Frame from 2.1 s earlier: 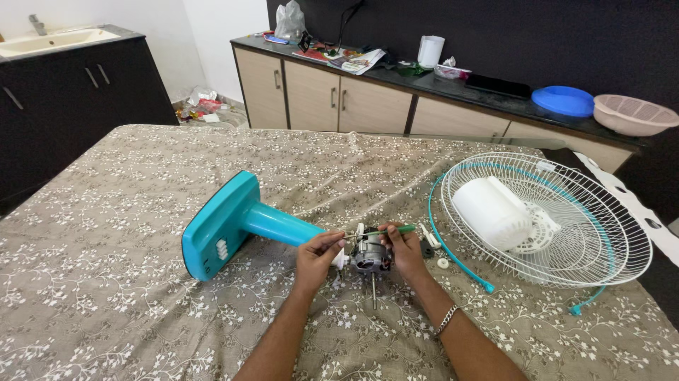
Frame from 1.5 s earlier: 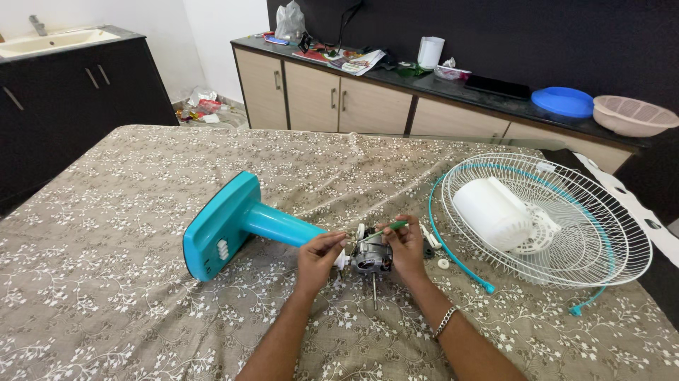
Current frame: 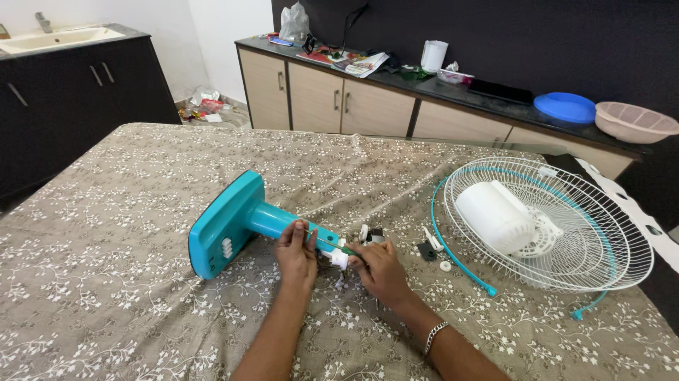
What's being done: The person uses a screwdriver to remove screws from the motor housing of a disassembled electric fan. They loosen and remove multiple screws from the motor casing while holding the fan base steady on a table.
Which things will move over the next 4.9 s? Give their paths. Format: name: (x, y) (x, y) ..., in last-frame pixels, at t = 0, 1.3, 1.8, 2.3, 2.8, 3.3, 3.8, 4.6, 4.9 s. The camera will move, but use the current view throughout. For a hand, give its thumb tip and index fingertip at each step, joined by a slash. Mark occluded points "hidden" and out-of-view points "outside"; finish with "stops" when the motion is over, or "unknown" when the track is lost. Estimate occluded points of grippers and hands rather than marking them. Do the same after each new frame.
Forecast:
left hand: (298, 226)/(297, 223) (301, 228)/(299, 217) (304, 230)/(301, 220) (308, 230)/(307, 218) (311, 231)/(306, 215) (312, 232)/(308, 215) stops

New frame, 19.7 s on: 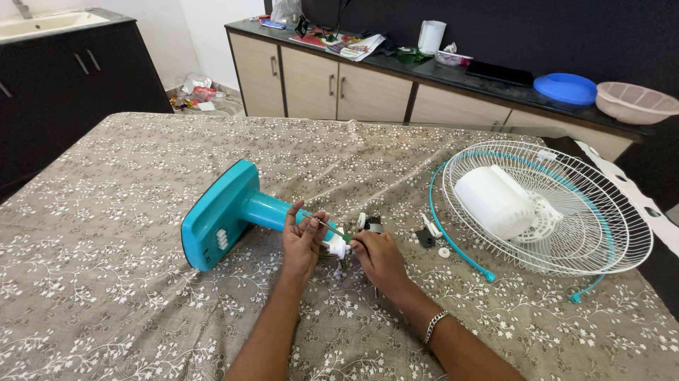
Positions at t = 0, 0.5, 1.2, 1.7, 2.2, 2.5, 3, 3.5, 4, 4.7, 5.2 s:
green-handled screwdriver: (346, 237) (345, 238) (347, 237) (348, 237) (348, 235) (349, 235) (386, 242) (421, 242) (448, 236) (430, 234) (399, 293)
metal fan motor: (372, 226) (372, 226) (372, 226) (372, 226) (372, 226) (372, 226) (372, 226) (383, 248) (373, 244) stops
left hand: (314, 220)/(302, 204) (314, 220)/(302, 203) (315, 221)/(303, 205) (316, 221)/(306, 203) (317, 220)/(318, 210) (308, 217)/(306, 206) (368, 253)/(367, 241) (372, 248)/(366, 239) (294, 217)/(272, 218) (305, 216)/(294, 213) (302, 216)/(283, 214)
right hand: (350, 244)/(353, 237) (349, 245)/(351, 241) (348, 246)/(356, 237) (351, 245)/(354, 236) (352, 243)/(353, 237) (354, 244)/(351, 232) (375, 246)/(376, 241) (410, 244)/(410, 242) (446, 241)/(449, 233) (416, 235)/(428, 247) (380, 265)/(390, 238)

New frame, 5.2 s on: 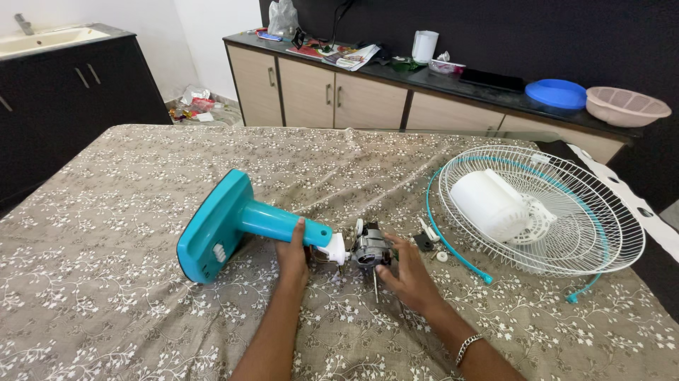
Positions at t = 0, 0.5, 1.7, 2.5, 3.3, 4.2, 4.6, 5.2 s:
green-handled screwdriver: (399, 296) hidden (415, 248) (394, 202) hidden hidden (336, 240) (324, 242)
teal fan base and stand: (242, 219) (243, 218) (248, 221) (249, 223) (258, 213) (252, 220) (243, 228) (241, 226)
metal fan motor: (371, 249) (372, 248) (386, 256) (377, 252) (372, 260) (381, 238) stops
left hand: (302, 223)/(283, 220) (301, 224)/(286, 220) (312, 233)/(315, 222) (311, 229)/(288, 228) (295, 225)/(299, 224) (301, 229)/(287, 227) (294, 233)/(285, 227) (294, 232)/(291, 224)
right hand: (379, 268)/(388, 242) (381, 284)/(371, 273) (394, 241)/(412, 249) (377, 202)/(387, 210) (343, 224)/(339, 215) (332, 243)/(319, 230) (317, 243)/(330, 231) (315, 250)/(313, 233)

